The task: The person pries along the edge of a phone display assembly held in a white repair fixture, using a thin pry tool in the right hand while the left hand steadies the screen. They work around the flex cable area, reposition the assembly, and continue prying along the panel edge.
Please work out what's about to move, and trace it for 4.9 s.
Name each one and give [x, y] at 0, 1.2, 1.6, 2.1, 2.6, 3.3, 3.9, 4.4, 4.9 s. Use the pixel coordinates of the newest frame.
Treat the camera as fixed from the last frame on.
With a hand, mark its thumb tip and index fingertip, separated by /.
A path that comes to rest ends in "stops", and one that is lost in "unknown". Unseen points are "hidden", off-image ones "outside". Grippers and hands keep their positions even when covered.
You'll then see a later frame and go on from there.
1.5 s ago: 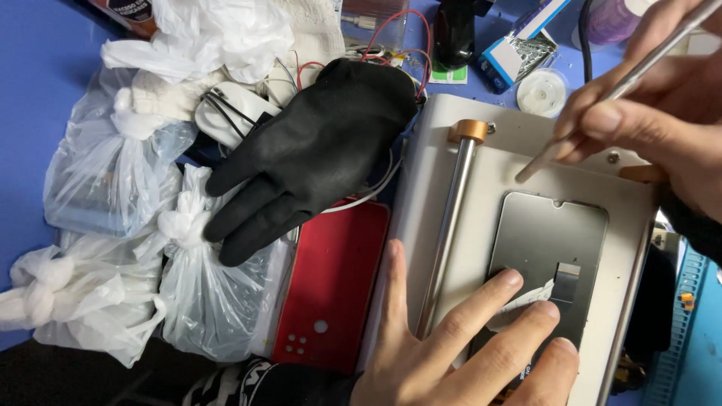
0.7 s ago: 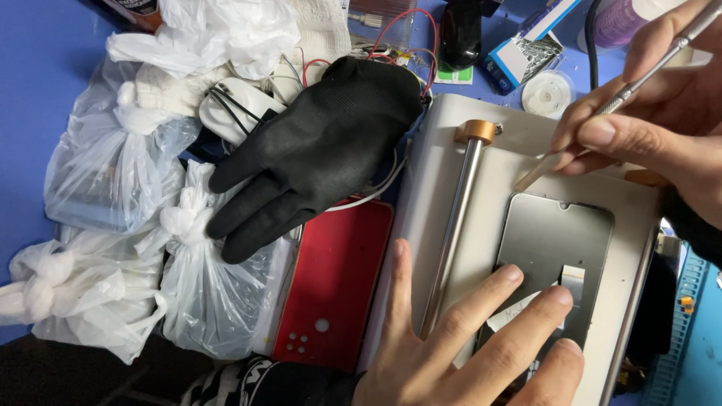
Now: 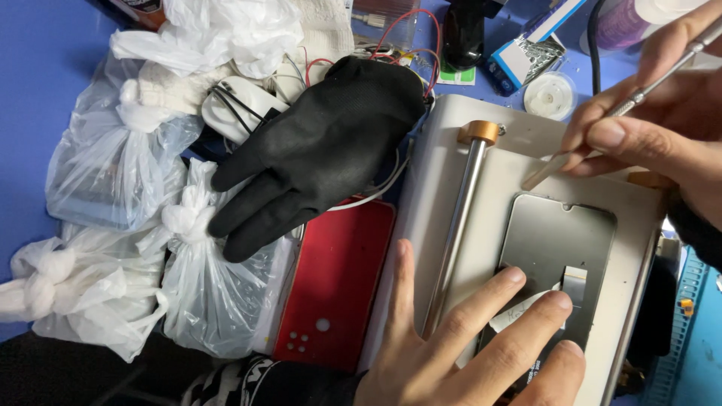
thin metal pry tool: [624, 107] [616, 111] [625, 113] [619, 114] [619, 117] [621, 115] [624, 107] [622, 111] [607, 86]
right hand: [600, 121]/[595, 106] [594, 127]/[602, 111] [594, 133]/[578, 131] [591, 137]/[576, 134] [592, 139]/[573, 135] [592, 140]/[573, 137] [592, 129]/[576, 134] [591, 131]/[577, 131] [574, 116]/[560, 113]

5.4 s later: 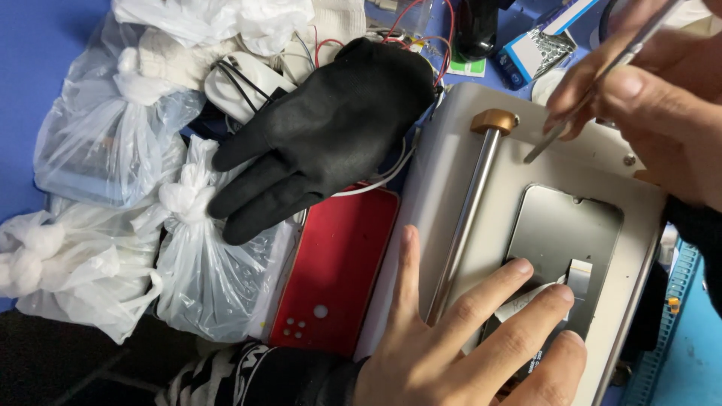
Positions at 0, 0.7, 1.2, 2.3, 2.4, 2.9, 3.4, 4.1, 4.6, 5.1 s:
thin metal pry tool: [609, 73] [596, 84] [598, 81] [601, 78] [603, 78] [603, 80] [602, 82] [612, 79] [613, 80] [589, 87]
left hand: [562, 352]/[562, 341] [557, 348]/[548, 332] [555, 346]/[549, 332] [558, 350]/[552, 336] stops
right hand: [611, 83]/[576, 79] [597, 88]/[586, 51] [598, 90]/[586, 80] [598, 95]/[582, 90] [599, 92]/[584, 83] [597, 98]/[583, 88] [598, 96]/[575, 92] [605, 95]/[583, 101] [606, 97]/[579, 101] [584, 100]/[570, 88]

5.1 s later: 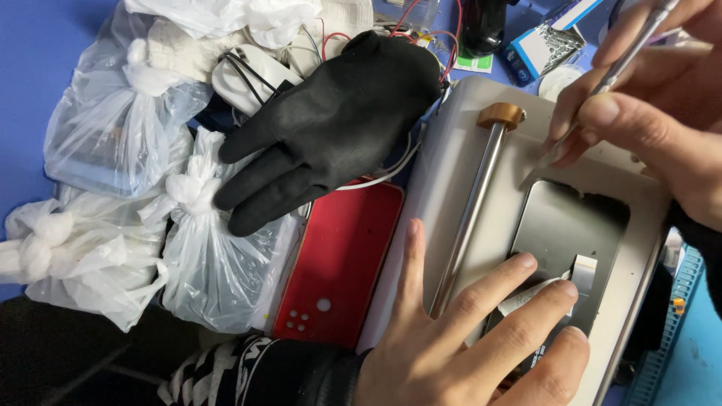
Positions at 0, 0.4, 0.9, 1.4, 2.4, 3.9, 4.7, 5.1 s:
thin metal pry tool: [604, 87] [609, 77] [605, 82] [601, 76] [593, 83] [560, 93] [584, 59] [701, 15]
phone display assembly with flex cable: [553, 282] [553, 282] [553, 282] [553, 282] [553, 282] [543, 250] [545, 272] [552, 261]
left hand: [567, 350]/[565, 334] [564, 350]/[562, 334] [564, 348]/[561, 337] [563, 351]/[561, 337] [563, 352]/[564, 335] [539, 357]/[531, 346] [551, 391]/[537, 323] [552, 388]/[539, 320]
right hand: [598, 99]/[584, 88] [609, 86]/[594, 68] [601, 94]/[594, 70] [605, 85]/[596, 32] [585, 106]/[587, 55] [563, 96]/[551, 93] [578, 130]/[564, 98] [648, 93]/[656, 29]

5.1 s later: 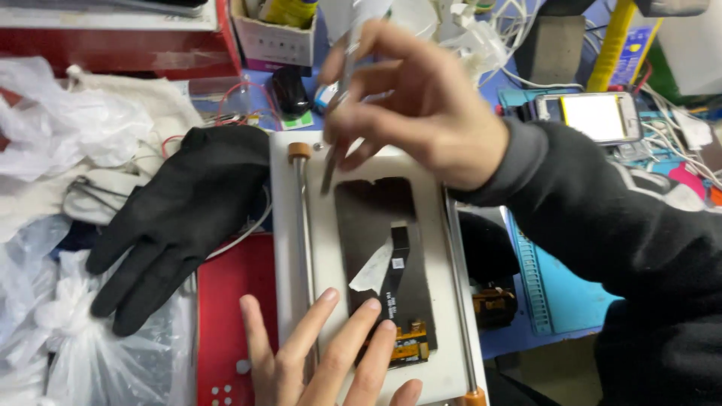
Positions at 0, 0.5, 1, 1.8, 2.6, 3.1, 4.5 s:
thin metal pry tool: [342, 96] [348, 111] [336, 123] [333, 145] [336, 122] [327, 131] [330, 126]
phone display assembly with flex cable: [384, 271] [360, 255] [352, 255] [355, 261] stops
left hand: [413, 375]/[382, 325] [388, 366]/[361, 330] [378, 344]/[353, 329] [386, 347]/[353, 327] [386, 357]/[357, 328] [387, 351]/[357, 328] [385, 347]/[357, 330]
right hand: [343, 148]/[325, 109] [353, 114]/[343, 104] [334, 125]/[320, 96] [336, 153]/[323, 125] [335, 126]/[324, 108] [326, 140]/[315, 118] [328, 132]/[314, 110]

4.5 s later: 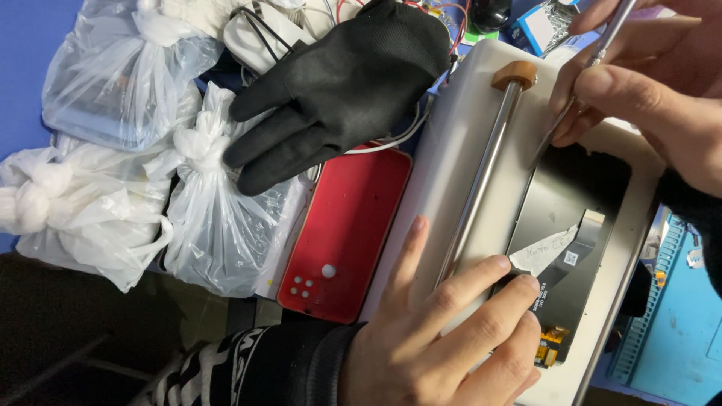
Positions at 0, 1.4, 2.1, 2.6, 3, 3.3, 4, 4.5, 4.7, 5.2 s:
thin metal pry tool: [589, 70] [599, 72] [610, 60] [605, 67] [609, 60] stops
right hand: [589, 76]/[573, 41] [603, 76]/[589, 51] [610, 66]/[584, 55] [608, 71]/[590, 42] [612, 62]/[589, 40] [609, 62]/[591, 36] [624, 56]/[603, 55] [619, 58]/[596, 35] [620, 59]/[600, 41] [625, 54]/[612, 73]

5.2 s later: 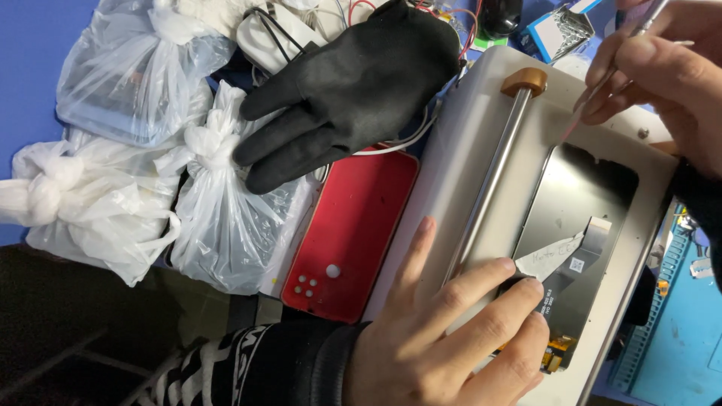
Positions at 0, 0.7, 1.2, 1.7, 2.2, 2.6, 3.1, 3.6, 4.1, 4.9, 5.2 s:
thin metal pry tool: [616, 62] [585, 88] [572, 100] [575, 94] [566, 106] [578, 106] [562, 114] [561, 114] [562, 110] [555, 126] [554, 127]
phone display assembly with flex cable: [567, 256] [567, 256] [565, 241] [562, 227] [566, 223] [561, 222] [561, 225] [560, 227] [560, 229] [557, 223] [557, 222]
left hand: [541, 352]/[532, 324] [538, 345]/[529, 323] [546, 347]/[527, 325] [544, 381]/[530, 367] [543, 378]/[529, 359] [531, 376]/[516, 354] [537, 384]/[527, 357] [536, 387]/[527, 356] [535, 387]/[523, 360] [537, 379]/[525, 359] [527, 371]/[508, 353]
right hand: [626, 55]/[615, 75] [584, 94]/[574, 58] [569, 103]/[560, 67] [572, 102]/[559, 67] [563, 108]/[554, 75] [589, 91]/[579, 58] [559, 115]/[549, 82] [559, 110]/[545, 79] [562, 111]/[543, 79] [554, 134]/[543, 103] [555, 133]/[545, 107]

